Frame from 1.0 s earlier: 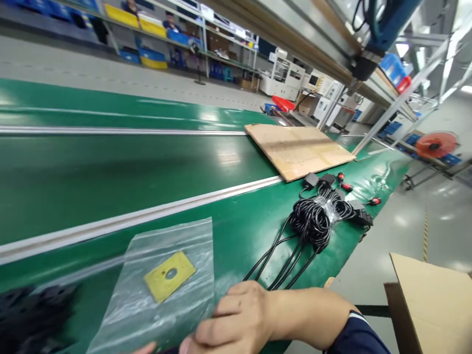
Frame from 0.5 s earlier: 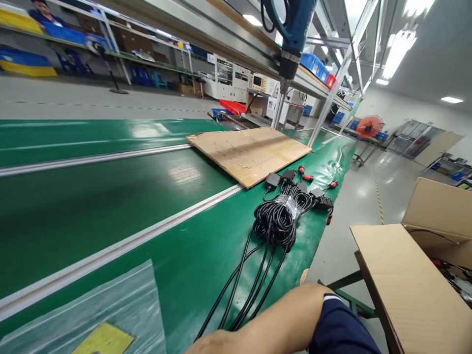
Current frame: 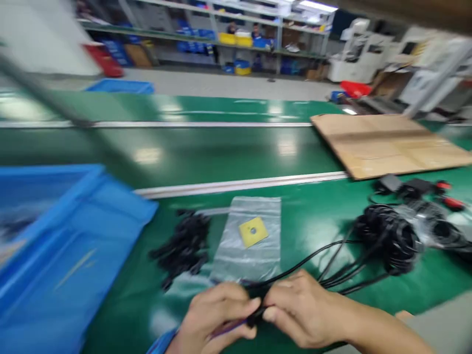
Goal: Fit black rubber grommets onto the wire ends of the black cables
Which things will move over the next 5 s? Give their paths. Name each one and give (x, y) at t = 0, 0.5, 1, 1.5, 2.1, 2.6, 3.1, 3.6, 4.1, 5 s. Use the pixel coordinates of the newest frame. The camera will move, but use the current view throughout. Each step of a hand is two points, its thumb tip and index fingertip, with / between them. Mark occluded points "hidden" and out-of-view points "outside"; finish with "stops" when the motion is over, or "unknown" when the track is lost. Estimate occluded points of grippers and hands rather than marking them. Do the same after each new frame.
black cable: (284, 274) (285, 264) (286, 265) (291, 260) (291, 260) (298, 255) (271, 257) (283, 229) (284, 204) (296, 211)
black cable: hidden hidden hidden hidden hidden hidden hidden hidden (243, 286) (254, 244)
black rubber grommet: (257, 313) (259, 299) (260, 296) (265, 287) (263, 285) (263, 278) (246, 260) (254, 225) (258, 184) (255, 184)
left hand: (252, 340)/(261, 314) (262, 316)/(266, 283) (265, 311)/(269, 280) (263, 301)/(263, 279) (261, 298)/(260, 279) (259, 289)/(258, 258) (247, 272)/(249, 253) (228, 254)/(220, 227) (174, 242)/(173, 231) (192, 246)/(206, 240)
right hand: (264, 317)/(272, 320) (265, 305)/(267, 309) (268, 295)/(271, 307) (271, 287)/(266, 280) (269, 286)/(259, 276) (269, 277)/(263, 272) (274, 267)/(268, 253) (288, 235)/(279, 230) (282, 219)/(279, 208) (263, 242)/(258, 238)

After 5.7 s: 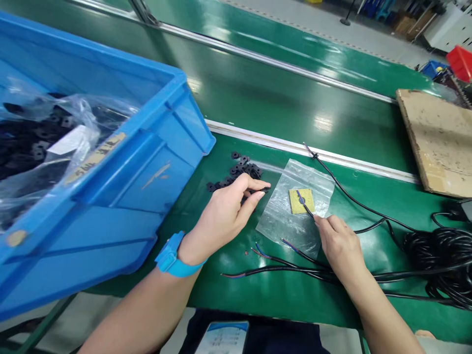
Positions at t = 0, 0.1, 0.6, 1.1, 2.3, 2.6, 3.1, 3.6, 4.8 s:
black cable: (316, 220) (316, 218) (317, 220) (341, 251) (332, 272) (330, 275) (332, 268) (335, 266) (331, 269)
black rubber grommet: (264, 189) (267, 191) (270, 196) (283, 206) (305, 260) (303, 266) (302, 266) (304, 256) (306, 260)
left hand: (261, 193)/(264, 191) (264, 194)/(264, 192) (278, 203)/(276, 188) (286, 217)/(291, 197) (314, 288)/(316, 250) (310, 289)/(317, 256) (309, 285)/(315, 256) (311, 273)/(318, 248) (313, 278)/(317, 254)
right hand: (319, 224)/(316, 219) (320, 224)/(318, 218) (324, 224)/(319, 220) (340, 250)/(351, 245) (321, 270)/(315, 256) (314, 275)/(307, 274) (309, 273)/(305, 290) (307, 261)/(306, 277) (309, 265)/(310, 281)

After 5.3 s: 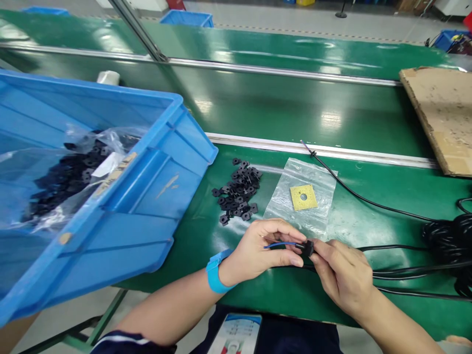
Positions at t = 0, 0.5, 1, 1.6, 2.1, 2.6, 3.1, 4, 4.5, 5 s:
black cable: (343, 252) (323, 236) (347, 177) (362, 192) stops
black cable: hidden hidden (330, 260) (322, 253) (319, 227) (322, 217) (321, 213) (328, 245) (325, 247) (332, 256)
black rubber grommet: (308, 249) (293, 230) (322, 149) stops
black rubber grommet: hidden hidden hidden hidden hidden hidden (248, 200) (277, 211) (285, 223) (300, 251)
left hand: (304, 267)/(305, 240) (297, 239)/(300, 225) (266, 198)/(263, 179) (298, 251)/(300, 242) (277, 216)/(281, 207) (247, 189)/(247, 183) (249, 202)/(250, 197) (274, 207)/(287, 202) (292, 231)/(295, 216) (306, 268)/(308, 240)
right hand: (314, 254)/(309, 245) (315, 241)/(306, 232) (333, 171)/(334, 159) (325, 260)/(320, 249) (329, 239)/(316, 222) (329, 220)/(321, 213) (333, 220)/(324, 210) (333, 243)/(330, 238) (329, 246)/(321, 240) (319, 254)/(315, 249)

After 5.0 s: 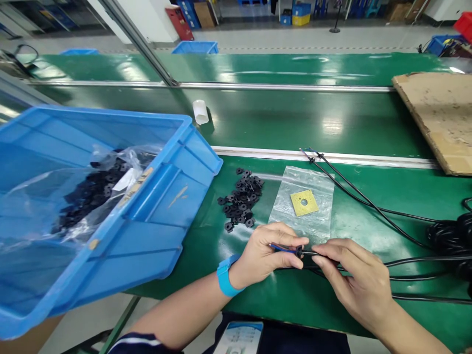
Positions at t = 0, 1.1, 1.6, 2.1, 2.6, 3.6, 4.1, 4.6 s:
black cable: (328, 256) (342, 255) (341, 267) (337, 265) (340, 262) (329, 247) (345, 201) (349, 201)
black rubber grommet: (299, 253) (308, 245) (307, 261) (307, 262) (309, 254) (301, 239) (323, 180) (330, 163)
left hand: (305, 270)/(307, 242) (305, 260)/(303, 238) (312, 280)/(309, 253) (312, 283)/(312, 254) (312, 272)/(312, 244) (304, 253)/(304, 231) (270, 210)/(265, 192) (230, 193)/(231, 186)
right hand: (319, 256)/(314, 251) (321, 254)/(313, 246) (316, 266)/(312, 260) (314, 265)/(310, 264) (316, 259)/(311, 252) (322, 246)/(314, 238) (333, 199)/(324, 185) (302, 253)/(298, 243)

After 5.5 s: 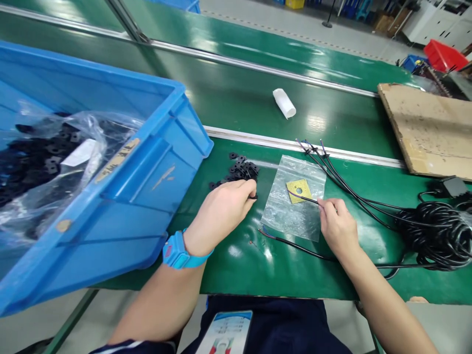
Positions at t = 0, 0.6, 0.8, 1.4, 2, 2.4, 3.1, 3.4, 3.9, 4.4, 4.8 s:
black cable: (321, 204) (314, 206) (320, 204) (319, 214) (320, 224) (327, 231) (338, 229) (333, 233) (334, 241) (335, 239) (337, 234)
black rubber grommet: (254, 196) (261, 200) (264, 201) (272, 192) (290, 215) (296, 227) (303, 224) (299, 228) (304, 243) (306, 239) (305, 230)
left hand: (250, 197)/(253, 201) (255, 213)/(252, 217) (264, 206)/(262, 206) (272, 194)/(265, 187) (296, 226)/(291, 210) (302, 244)/(301, 224) (305, 244)/(306, 218) (303, 239)/(300, 223) (306, 253)/(310, 239) (307, 245)/(312, 234) (308, 241)/(308, 223)
right hand: (322, 207)/(319, 202) (322, 212)/(315, 203) (322, 209)/(318, 199) (321, 218)/(319, 210) (317, 231)/(311, 222) (309, 234)/(303, 235) (321, 236)/(319, 228) (321, 244)/(312, 234) (309, 247)/(303, 254) (308, 239)/(303, 247) (310, 236)/(308, 230)

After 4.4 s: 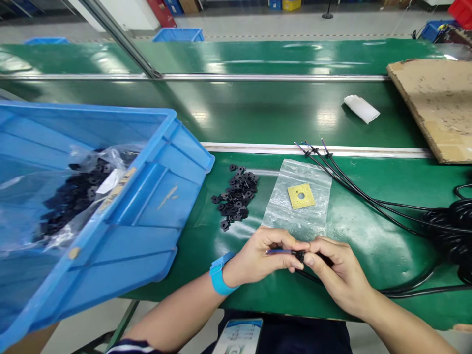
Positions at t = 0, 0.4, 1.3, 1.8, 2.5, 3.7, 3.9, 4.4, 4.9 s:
black cable: (327, 261) (327, 254) (329, 264) (325, 239) (353, 203) stops
black cable: (313, 278) (313, 278) (313, 278) (313, 278) (303, 269) (316, 207) (320, 208) (328, 225) (319, 235)
black rubber grommet: (300, 256) (299, 245) (300, 254) (297, 225) (313, 147) stops
black rubber grommet: hidden hidden hidden hidden hidden (249, 199) (258, 197) (271, 201) (275, 206)
left hand: (303, 263)/(309, 248) (303, 258)/(303, 237) (303, 274)/(307, 242) (295, 250)/(289, 206) (237, 199)/(238, 197) (263, 206)/(259, 197) (263, 202)/(264, 191) (271, 202)/(275, 192) (272, 205)/(279, 198)
right hand: (304, 255)/(300, 264) (308, 250)/(304, 244) (308, 258)/(301, 255) (315, 234)/(303, 222) (290, 271)/(289, 268) (320, 213)/(318, 207) (324, 211)/(323, 211) (330, 231)/(324, 215) (322, 238)/(311, 225)

